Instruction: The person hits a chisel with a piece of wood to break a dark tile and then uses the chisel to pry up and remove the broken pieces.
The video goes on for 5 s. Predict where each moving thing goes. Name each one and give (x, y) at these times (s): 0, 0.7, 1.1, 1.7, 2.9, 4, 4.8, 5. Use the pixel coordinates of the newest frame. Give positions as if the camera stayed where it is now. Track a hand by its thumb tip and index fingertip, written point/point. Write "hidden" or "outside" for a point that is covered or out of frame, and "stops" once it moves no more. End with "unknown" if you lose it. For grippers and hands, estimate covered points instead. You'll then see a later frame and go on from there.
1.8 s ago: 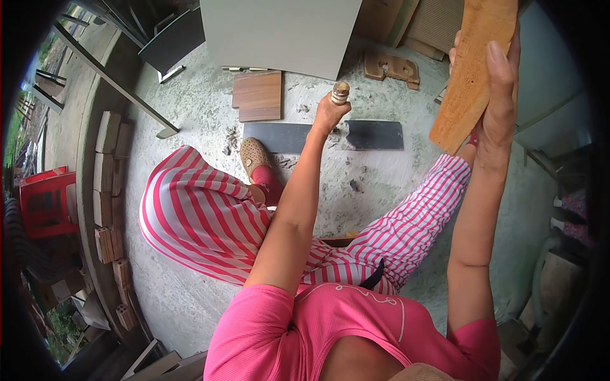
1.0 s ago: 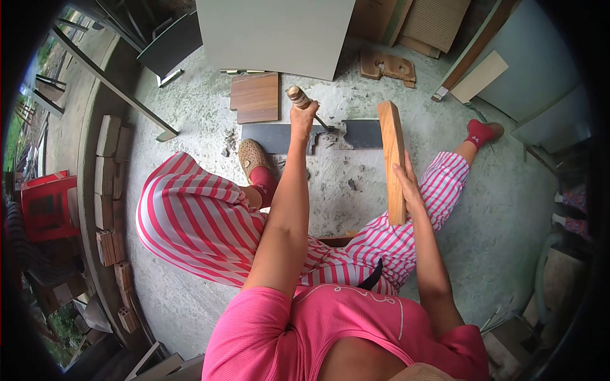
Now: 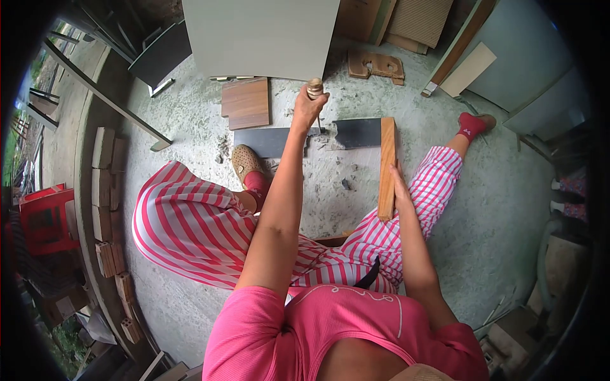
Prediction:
wooden-handled chisel: (315, 99) (352, 126) (344, 120) (341, 125) (285, 129) (304, 111) (339, 115) (339, 114)
long wooden block: (387, 169) (412, 152) (379, 146) (374, 140) (392, 172) (386, 174) (450, 100) (384, 116)
left hand: (326, 95)/(317, 91) (368, 132)/(365, 121) (360, 118)/(353, 110) (362, 120)/(355, 113) (268, 118)/(265, 119) (308, 97)/(299, 99) (354, 116)/(349, 103) (353, 116)/(347, 103)
right hand: (391, 164)/(396, 160) (414, 160)/(426, 148) (378, 160)/(396, 137) (376, 157)/(394, 127) (396, 175)/(402, 163) (392, 171)/(393, 168) (426, 136)/(465, 108) (382, 144)/(416, 120)

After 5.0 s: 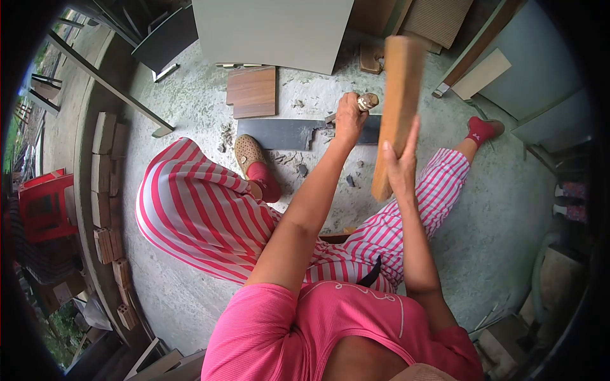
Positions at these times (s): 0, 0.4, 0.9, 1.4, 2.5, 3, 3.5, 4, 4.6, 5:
wooden-handled chisel: (349, 110) (345, 113) (319, 112) (288, 132) (317, 107) (320, 104) (333, 105) (314, 106) (330, 104) (311, 100)
long wooden block: (397, 116) (389, 163) (392, 173) (389, 170) (384, 168) (384, 166) (405, 107) (381, 141) (365, 138) (387, 172)
left hand: (363, 112)/(357, 99) (361, 114)/(356, 100) (328, 103)/(317, 102) (268, 125)/(272, 128) (324, 90)/(307, 91) (332, 95)/(317, 95) (346, 102)/(333, 99) (327, 95)/(314, 97) (345, 102)/(333, 97) (324, 88)/(312, 88)
right hand: (393, 145)/(429, 122) (391, 165)/(401, 154) (397, 168)/(401, 165) (391, 167)/(400, 164) (379, 168)/(399, 160) (379, 168)/(399, 157) (386, 148)/(423, 111) (377, 157)/(399, 128) (365, 161)/(385, 126) (390, 175)/(399, 163)

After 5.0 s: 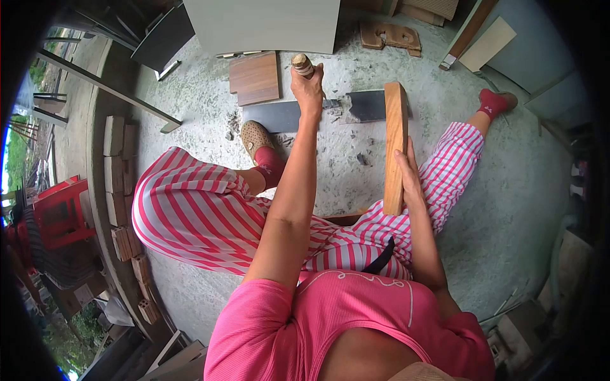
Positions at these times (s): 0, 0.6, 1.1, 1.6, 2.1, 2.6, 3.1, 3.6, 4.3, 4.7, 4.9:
wooden-handled chisel: (309, 79) (316, 79) (346, 85) (349, 90) (347, 92) (296, 107) (297, 88) (309, 84) (324, 84) (351, 92) (357, 91)
long wooden block: (396, 148) (394, 152) (398, 120) (395, 119) (388, 121) (391, 142) (395, 140) (392, 142) (392, 141) (429, 116) (465, 112)
left hand: (321, 65)/(309, 67) (329, 67)/(316, 70) (358, 83)/(347, 74) (363, 90)/(355, 78) (360, 95)/(353, 81) (285, 100)/(286, 102) (291, 80)/(285, 84) (316, 74)/(306, 78) (340, 77)/(320, 76) (365, 92)/(357, 82) (370, 91)/(362, 82)
right hand: (398, 150)/(408, 139) (399, 153)/(407, 144) (395, 140)/(417, 114) (394, 133)/(417, 108) (387, 139)/(408, 109) (392, 146)/(404, 133) (393, 140)/(408, 133) (387, 142)/(406, 133) (386, 143)/(406, 133) (417, 136)/(446, 120) (437, 136)/(478, 123)

